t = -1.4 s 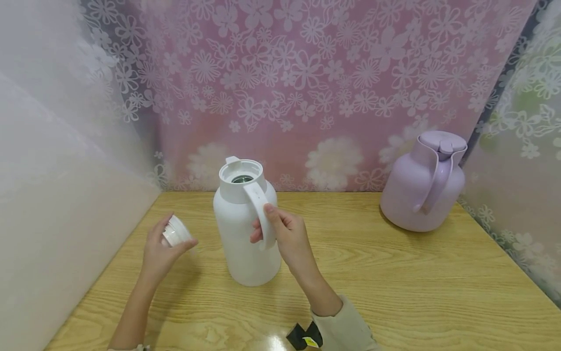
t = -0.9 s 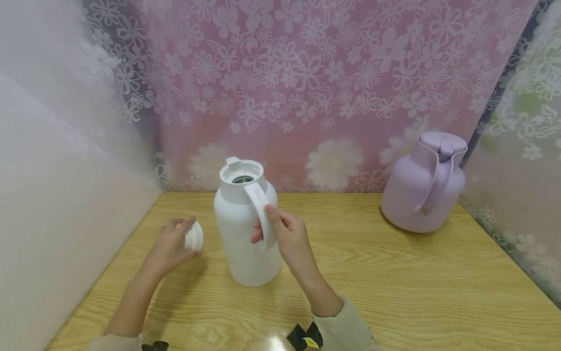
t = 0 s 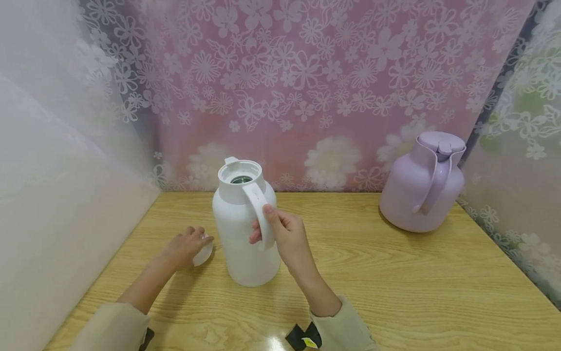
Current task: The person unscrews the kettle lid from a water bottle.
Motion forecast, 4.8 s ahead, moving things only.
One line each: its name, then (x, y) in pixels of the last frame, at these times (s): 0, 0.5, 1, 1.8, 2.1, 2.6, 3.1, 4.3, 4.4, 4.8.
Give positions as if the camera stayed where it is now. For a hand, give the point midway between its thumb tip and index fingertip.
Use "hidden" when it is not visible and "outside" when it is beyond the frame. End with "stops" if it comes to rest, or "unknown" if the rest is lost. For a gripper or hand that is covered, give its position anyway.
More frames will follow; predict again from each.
left hand: (209, 252) (209, 252) (210, 253) (218, 240) (216, 236) (208, 219) (202, 191) (354, 196) (358, 189) (379, 167)

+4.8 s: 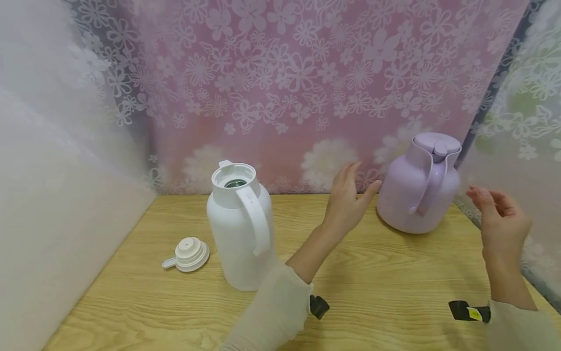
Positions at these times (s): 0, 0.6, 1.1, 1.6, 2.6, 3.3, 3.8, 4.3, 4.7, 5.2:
purple kettle: (418, 189) (418, 189) (421, 187) (423, 186) (420, 186) (417, 189) (414, 194) (412, 198) (411, 201) (405, 204)
purple kettle lid: (437, 143) (437, 143) (436, 142) (438, 142) (436, 142) (435, 143) (432, 147) (430, 150) (430, 151) (423, 152)
left hand: (374, 170) (400, 168) (402, 182) (401, 187) (399, 191) (396, 195) (393, 200) (390, 204) (389, 208) (383, 212)
right hand: (478, 188) (458, 180) (454, 187) (451, 191) (447, 195) (447, 201) (446, 206) (443, 210) (442, 214) (437, 217)

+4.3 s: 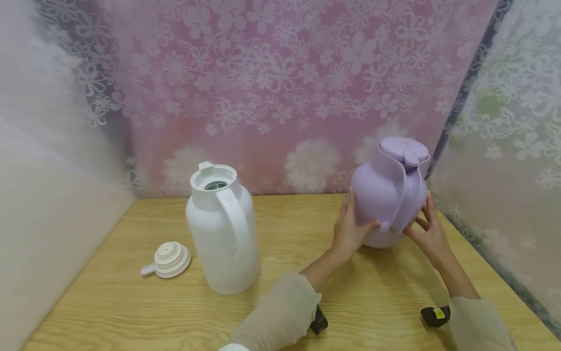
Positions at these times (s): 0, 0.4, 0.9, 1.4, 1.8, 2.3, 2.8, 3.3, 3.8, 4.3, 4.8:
purple kettle: (388, 197) (387, 200) (382, 203) (375, 207) (371, 210) (363, 215) (356, 220) (347, 225) (342, 226) (337, 228) (335, 230)
purple kettle lid: (404, 150) (403, 152) (397, 153) (391, 156) (386, 159) (377, 165) (368, 169) (359, 174) (354, 175) (346, 178) (343, 181)
left hand: (369, 203) (368, 206) (362, 210) (357, 215) (352, 219) (345, 225) (338, 230) (330, 236) (325, 238) (321, 241) (320, 243)
right hand: (419, 207) (417, 211) (412, 214) (408, 218) (404, 221) (396, 226) (389, 230) (382, 234) (377, 236) (373, 237) (371, 238)

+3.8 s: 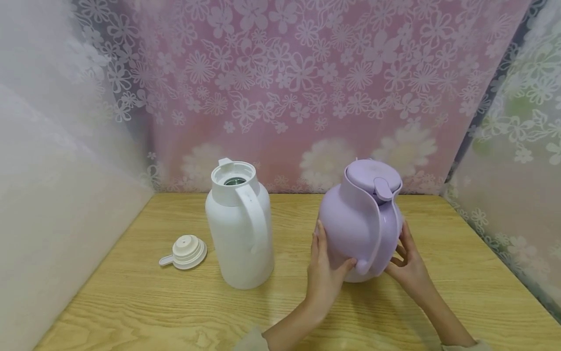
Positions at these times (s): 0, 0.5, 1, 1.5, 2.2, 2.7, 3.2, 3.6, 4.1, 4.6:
purple kettle lid: (373, 175) (365, 178) (362, 181) stops
left hand: (342, 239) (337, 241) (336, 243) (335, 245) (335, 246) (334, 246) (335, 247) (334, 246) (330, 237) (350, 192)
right hand: (395, 239) (390, 240) (388, 241) (387, 242) (388, 243) (409, 229) (388, 233) (378, 237) stops

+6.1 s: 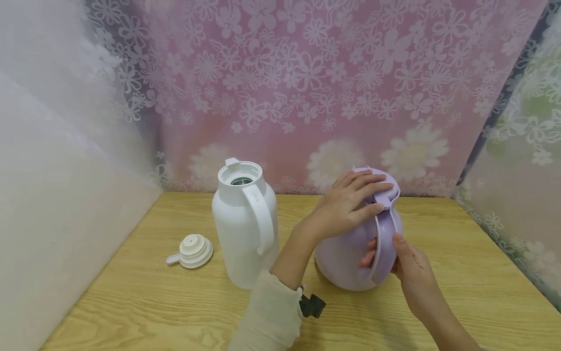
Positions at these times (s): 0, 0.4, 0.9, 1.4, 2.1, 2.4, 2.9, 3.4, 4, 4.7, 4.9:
left hand: (392, 195) (393, 195) (393, 196) (394, 195) (394, 195) (395, 196) (398, 197) (404, 196) (399, 190) (388, 187) (388, 187)

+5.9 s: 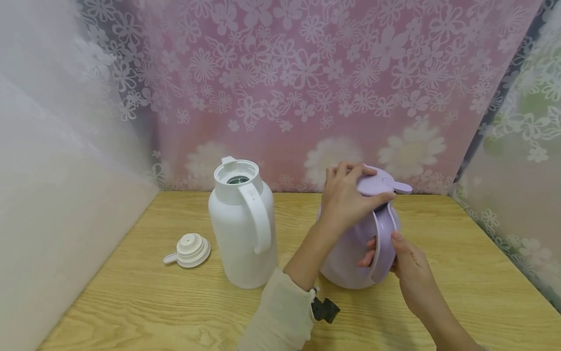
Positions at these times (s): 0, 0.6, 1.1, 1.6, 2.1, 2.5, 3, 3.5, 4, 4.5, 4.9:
left hand: (390, 183) (379, 187) (385, 186) (391, 185) (386, 182) (379, 187) (389, 186) (394, 185) (377, 186) (384, 188) (391, 187)

